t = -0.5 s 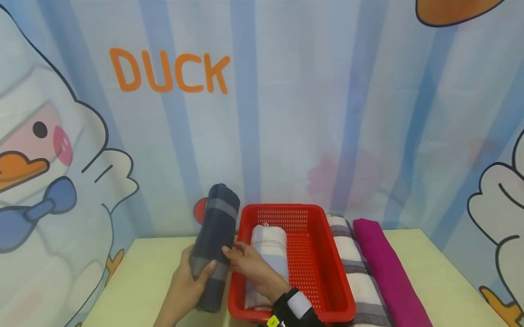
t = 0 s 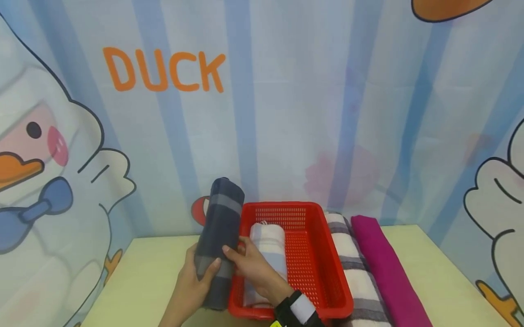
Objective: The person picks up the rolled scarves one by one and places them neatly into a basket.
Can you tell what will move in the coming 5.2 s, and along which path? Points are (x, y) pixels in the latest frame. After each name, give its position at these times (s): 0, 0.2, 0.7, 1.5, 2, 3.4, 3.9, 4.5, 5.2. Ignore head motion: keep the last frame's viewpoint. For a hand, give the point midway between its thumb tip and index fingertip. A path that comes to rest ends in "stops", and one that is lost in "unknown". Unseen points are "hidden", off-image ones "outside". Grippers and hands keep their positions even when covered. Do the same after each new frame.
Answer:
rolled navy scarf with grey stripes: (219, 242) (222, 242) (226, 242) (235, 243) (242, 240) (267, 235) (276, 236) (286, 240) (295, 243)
left hand: (216, 242) (218, 243) (222, 243) (230, 244) (235, 242) (261, 232) (270, 231) (278, 238) (284, 245)
right hand: (232, 234) (233, 235) (237, 234) (243, 235) (250, 232) (274, 225) (282, 228) (292, 231) (300, 233)

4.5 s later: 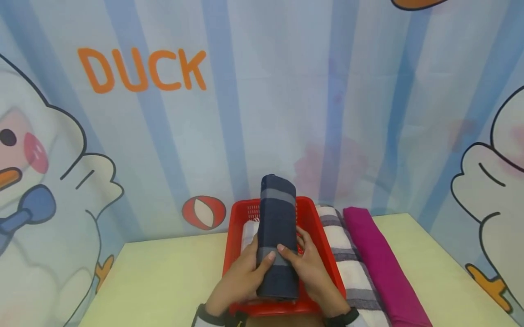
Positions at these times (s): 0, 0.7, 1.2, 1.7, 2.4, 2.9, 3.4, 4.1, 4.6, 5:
rolled navy scarf with grey stripes: (278, 236) (287, 238) (295, 241) (295, 247) (296, 250) stops
left hand: (269, 235) (276, 241) (282, 247) (285, 249) (287, 254) (289, 259) (294, 269) (297, 274) (295, 267) (295, 261)
right hand: (283, 227) (292, 228) (297, 231) (298, 236) (300, 241) (302, 244) (298, 243) (288, 246) (294, 238) (310, 232)

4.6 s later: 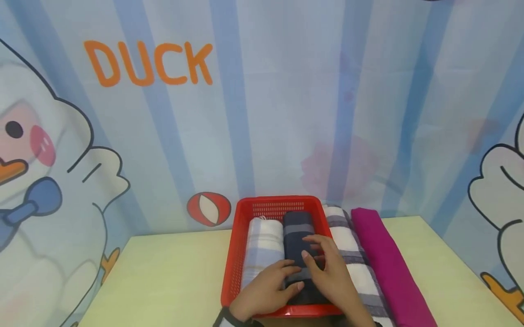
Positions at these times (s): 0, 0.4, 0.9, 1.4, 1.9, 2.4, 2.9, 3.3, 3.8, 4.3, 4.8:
left hand: (300, 268) (300, 262) (312, 263) (324, 262) (326, 258) (325, 258) (325, 259) (326, 261) (324, 260) (328, 265) (329, 265)
right hand: (299, 239) (316, 233) (340, 228) (349, 229) (349, 233) (349, 240) (349, 244) (350, 246) (349, 248) (345, 252) (353, 246)

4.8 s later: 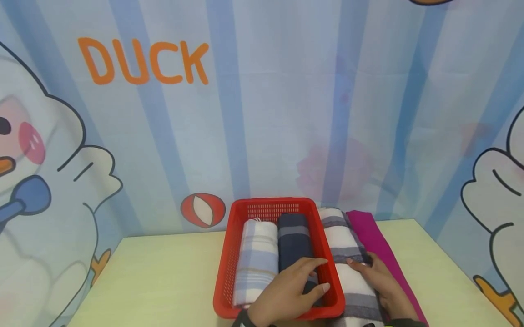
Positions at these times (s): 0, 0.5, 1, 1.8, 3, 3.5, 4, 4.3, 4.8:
rolled white and dark grey plaid scarf: (350, 266) (354, 260) (361, 256) (371, 250) (345, 245) (341, 242) (333, 240) (327, 241) (317, 242)
left hand: (323, 267) (324, 265) (323, 266) (325, 269) (318, 249) (314, 246) (310, 242) (307, 239) (299, 237)
right hand: (348, 249) (355, 242) (365, 238) (380, 232) (353, 224) (351, 221) (344, 222) (337, 223) (328, 225)

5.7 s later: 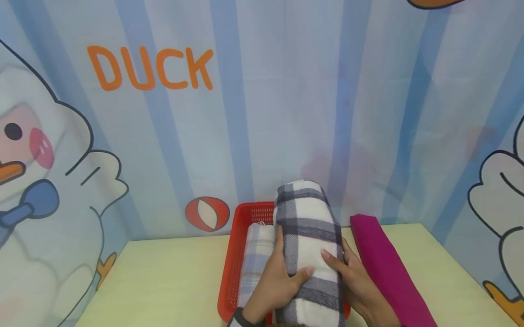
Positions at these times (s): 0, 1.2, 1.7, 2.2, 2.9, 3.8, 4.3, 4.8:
rolled white and dark grey plaid scarf: (308, 252) (282, 248) (271, 251) (268, 253) (265, 256) stops
left hand: (292, 236) (271, 233) (262, 235) (259, 237) (255, 246) (253, 248) (254, 251) (253, 264)
right hand: (319, 233) (292, 227) (280, 230) (277, 231) (275, 241) (282, 272) (273, 271) (277, 274)

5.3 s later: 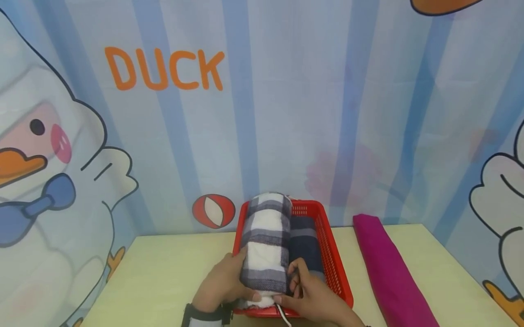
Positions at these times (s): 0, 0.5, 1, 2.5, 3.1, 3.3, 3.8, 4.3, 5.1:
left hand: (256, 262) (256, 263) (252, 258) (281, 248) (289, 250) (295, 252) (308, 252) (328, 251) (326, 248)
right hand: (281, 277) (281, 280) (283, 276) (333, 242) (360, 241) (368, 242) (378, 246) (385, 251) (385, 263)

